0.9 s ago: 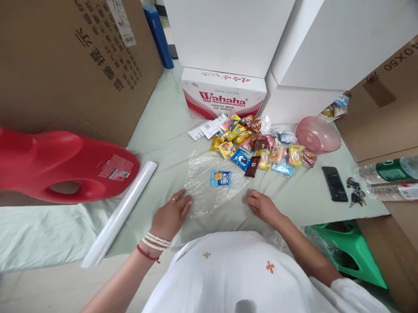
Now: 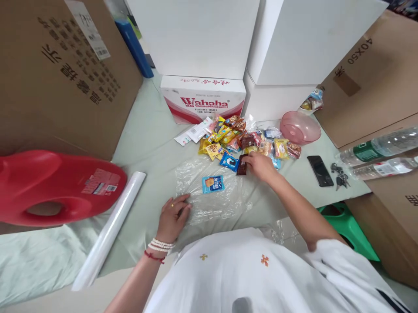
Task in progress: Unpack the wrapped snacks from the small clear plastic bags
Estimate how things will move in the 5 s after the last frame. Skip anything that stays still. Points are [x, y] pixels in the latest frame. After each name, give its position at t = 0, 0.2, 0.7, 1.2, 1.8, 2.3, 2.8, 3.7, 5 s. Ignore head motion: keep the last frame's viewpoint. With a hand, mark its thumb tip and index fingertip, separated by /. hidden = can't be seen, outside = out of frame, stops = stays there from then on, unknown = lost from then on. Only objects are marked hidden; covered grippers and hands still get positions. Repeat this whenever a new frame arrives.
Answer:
clear plastic wrap sheet: [210, 191] [210, 191] [210, 191] [210, 191] [210, 191] [210, 191] [210, 191] [210, 191] [209, 209]
light blue cracker packet: hidden hidden [236, 148] [236, 148] [213, 185] [211, 185] [214, 186] [214, 186] hidden
light blue cracker packet: hidden hidden hidden hidden hidden hidden hidden [233, 171] [213, 204]
left hand: [189, 206]/[191, 209] [193, 205]/[193, 204] [192, 208]/[194, 197] [191, 214]/[191, 199] [192, 210]/[191, 195] [190, 208]/[190, 193] [189, 209]/[189, 194] [186, 209]/[185, 194] [167, 226]/[174, 224]
right hand: [248, 163]/[243, 163] [242, 150]/[239, 149] [238, 149]/[239, 149] [245, 151]/[248, 155] [227, 182]/[219, 181] [218, 194]/[206, 187] [239, 151]/[233, 150] [241, 167]/[244, 168] [241, 206]/[235, 207]

